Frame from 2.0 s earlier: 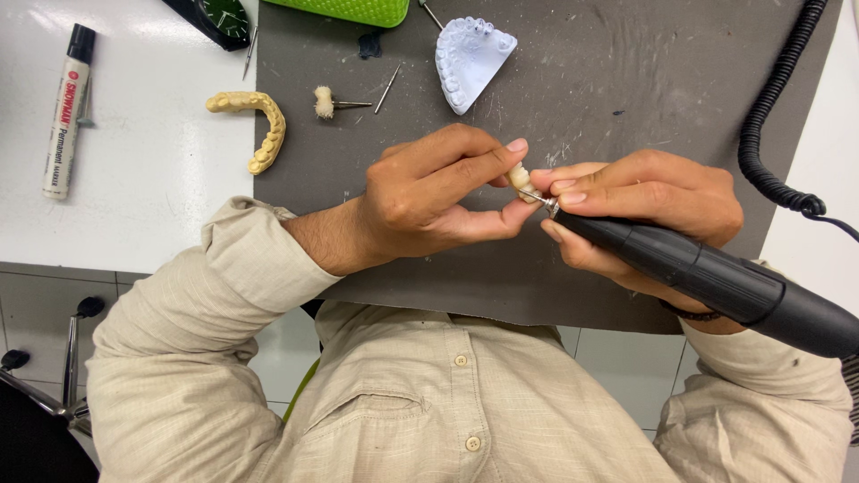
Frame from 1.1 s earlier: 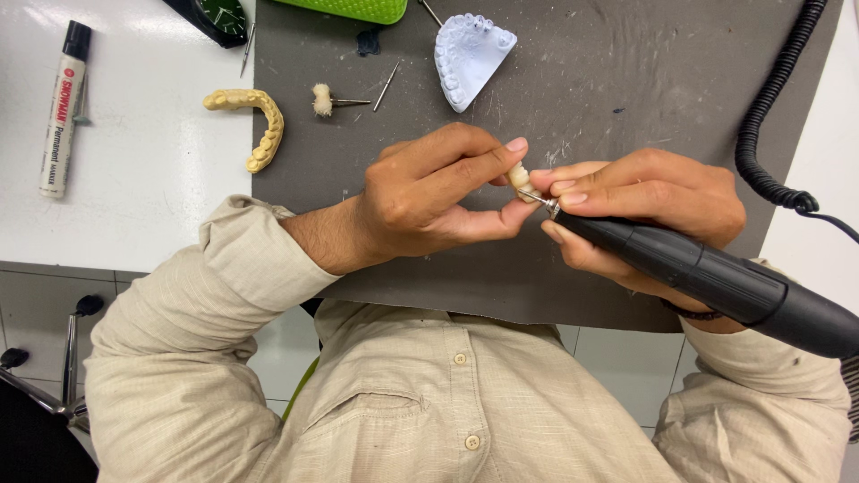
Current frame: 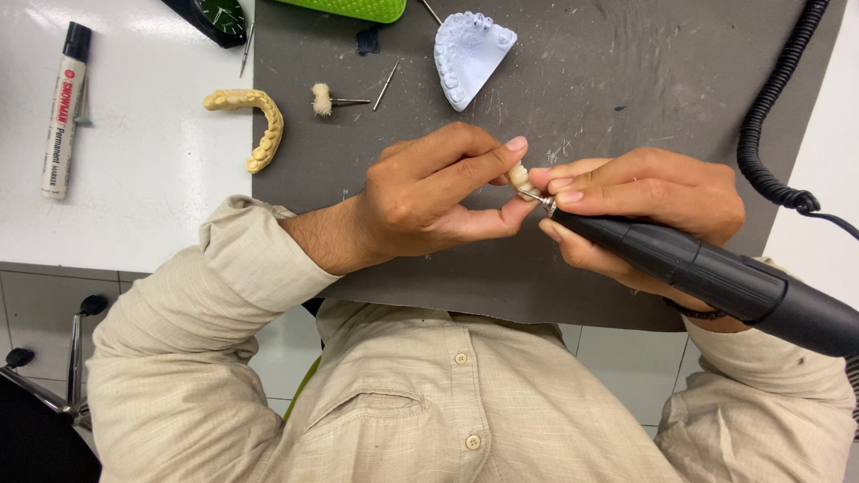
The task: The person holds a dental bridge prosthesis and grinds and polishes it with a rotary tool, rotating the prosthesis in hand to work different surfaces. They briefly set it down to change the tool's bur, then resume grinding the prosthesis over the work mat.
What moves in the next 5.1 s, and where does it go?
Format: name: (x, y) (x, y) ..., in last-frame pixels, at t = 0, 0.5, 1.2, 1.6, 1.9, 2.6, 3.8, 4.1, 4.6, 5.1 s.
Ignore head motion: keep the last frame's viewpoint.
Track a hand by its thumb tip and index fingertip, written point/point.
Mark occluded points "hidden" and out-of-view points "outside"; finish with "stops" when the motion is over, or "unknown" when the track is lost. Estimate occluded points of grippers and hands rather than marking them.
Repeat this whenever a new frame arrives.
black corded rotary tool: (710, 275) (720, 275) (715, 276) (717, 274) (710, 275) (708, 278) (726, 280) (716, 280) (721, 280) (709, 283)
right hand: (548, 220)/(564, 195) (558, 218)/(578, 195) (552, 221)/(568, 196) (552, 217)/(571, 195) (549, 219)/(565, 195) (549, 224)/(567, 200) (561, 219)/(583, 196) (553, 223)/(571, 199) (554, 225)/(574, 195) (550, 222)/(566, 197)

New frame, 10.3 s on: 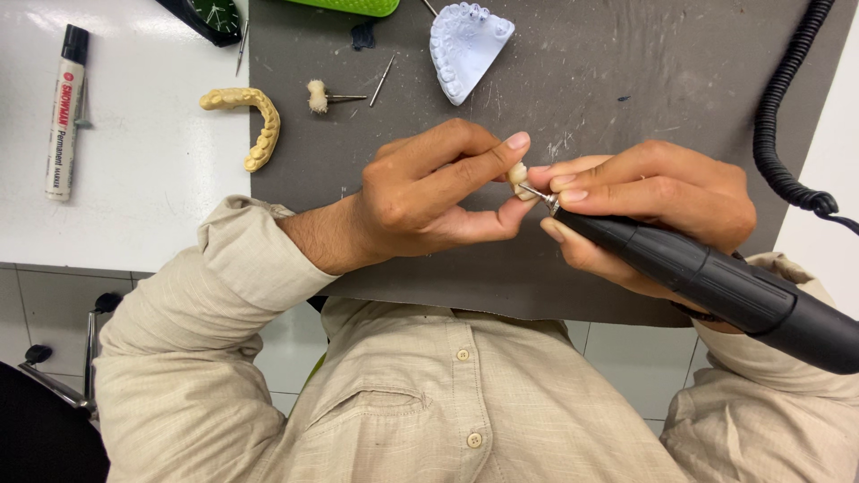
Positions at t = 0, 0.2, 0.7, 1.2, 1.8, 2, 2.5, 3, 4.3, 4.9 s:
black corded rotary tool: (715, 279) (706, 284) (716, 282) (699, 288) (728, 268) (733, 261) (722, 278) (717, 276) (708, 286) (709, 287)
left hand: (520, 184)/(529, 144) (520, 184)/(529, 144) (522, 188)/(523, 146) (520, 189)/(524, 146) (525, 193)/(507, 150) (523, 193)/(505, 154) (520, 192)/(520, 154) stops
right hand: (549, 216)/(568, 190) (543, 219)/(561, 194) (550, 217)/(569, 191) (543, 223)/(564, 195) (563, 210)/(588, 179) (571, 210)/(595, 179) (554, 224)/(574, 195) stops

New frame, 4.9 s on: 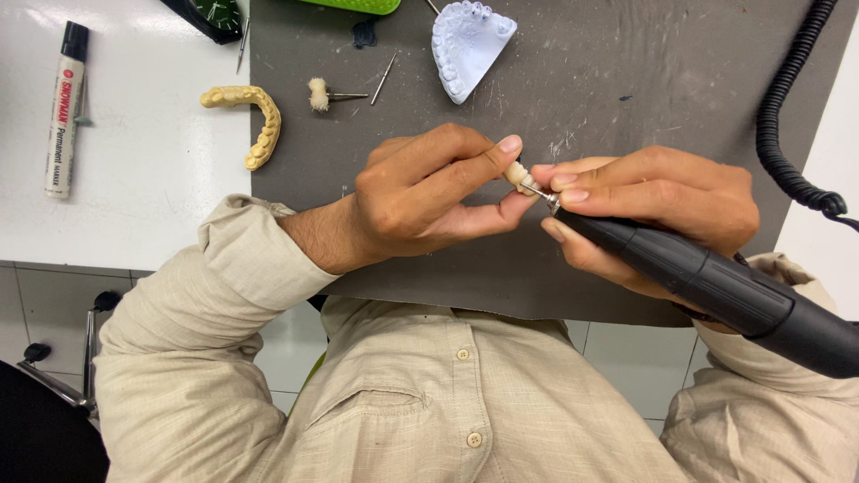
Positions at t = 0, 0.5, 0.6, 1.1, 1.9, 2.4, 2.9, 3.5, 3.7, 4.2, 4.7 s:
ivory dental bridge: (519, 178) (520, 178) (521, 180) (525, 183) (527, 182) (533, 180) (535, 174) (544, 166) stops
black corded rotary tool: (714, 282) (718, 280) (734, 276) (683, 238) (679, 235) (691, 227) (691, 220) (780, 225) (768, 219) stops
left hand: (518, 182)/(519, 146) (520, 185)/(518, 146) (525, 186)/(519, 146) (524, 198)/(508, 166) (526, 195)/(514, 170) (529, 192)/(515, 160) (534, 192)/(549, 144) (526, 179)/(544, 140) (526, 184)/(543, 143) stops
right hand: (550, 218)/(570, 189) (550, 223)/(567, 194) (563, 220)/(588, 190) (564, 186)/(599, 131) (553, 174)/(582, 123) (571, 172)/(599, 122) (564, 170)/(592, 119) (625, 187)/(637, 155) (602, 205)/(632, 169) (598, 200)/(633, 166) (594, 195)/(628, 168)

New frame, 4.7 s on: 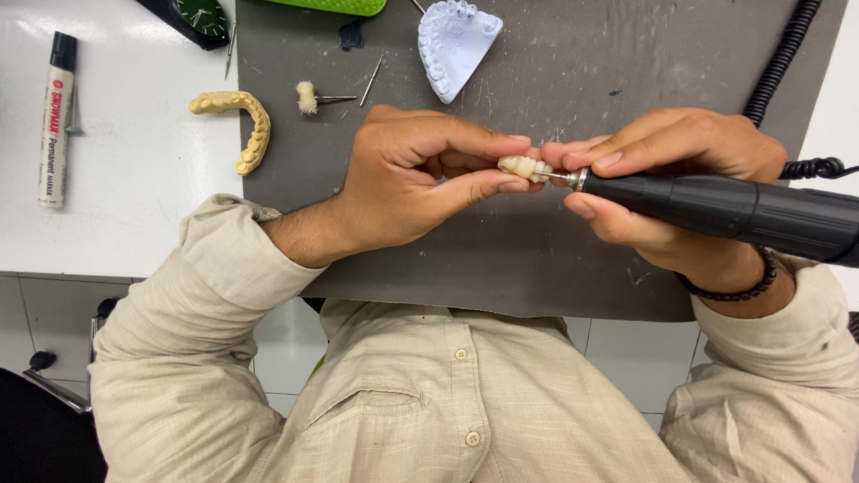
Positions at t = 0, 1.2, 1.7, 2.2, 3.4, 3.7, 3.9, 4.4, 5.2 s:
black corded rotary tool: (738, 209) (734, 209) (737, 209) (743, 206) (739, 209) (740, 209) (743, 207) (746, 203) (731, 188)
right hand: (575, 190)/(607, 162) (572, 200)/(594, 170) (572, 201)/(594, 172) (579, 190)/(604, 157) (577, 201)/(601, 166) (578, 203)/(600, 172) (582, 202)/(605, 166) (585, 199)/(607, 162) (604, 147)/(620, 102)

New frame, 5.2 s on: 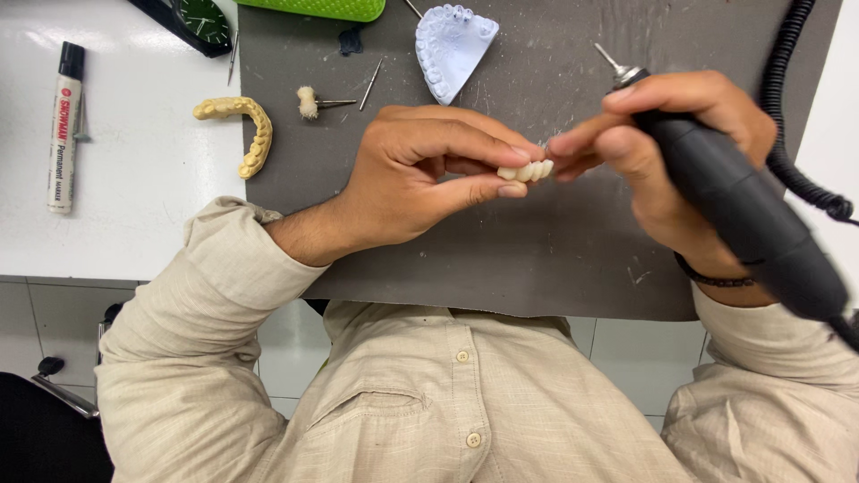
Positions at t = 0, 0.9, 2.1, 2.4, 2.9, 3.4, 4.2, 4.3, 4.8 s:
ivory dental bridge: (526, 170) (552, 109) (529, 135) (524, 137) (524, 147) (523, 144) (525, 146) (523, 138) (525, 135)
black corded rotary tool: (729, 189) (705, 162) (694, 181) (724, 175) (740, 176) (739, 170) (741, 181) (736, 184) (726, 201)
left hand: (507, 182)/(518, 159) (588, 410)/(629, 450) (520, 156)/(540, 118) (516, 158)/(532, 129) (515, 166)/(533, 139) (516, 161)/(531, 135) (516, 166)/(537, 135) (516, 157)/(543, 125) (511, 145)/(543, 128)
right hand: (601, 149)/(617, 103) (573, 124)/(632, 71) (562, 147)/(592, 105) (599, 139)/(596, 95) (581, 174)/(601, 142) (580, 164)/(598, 136) (585, 167)/(604, 135) (583, 164)/(603, 135) (573, 168)/(597, 143)

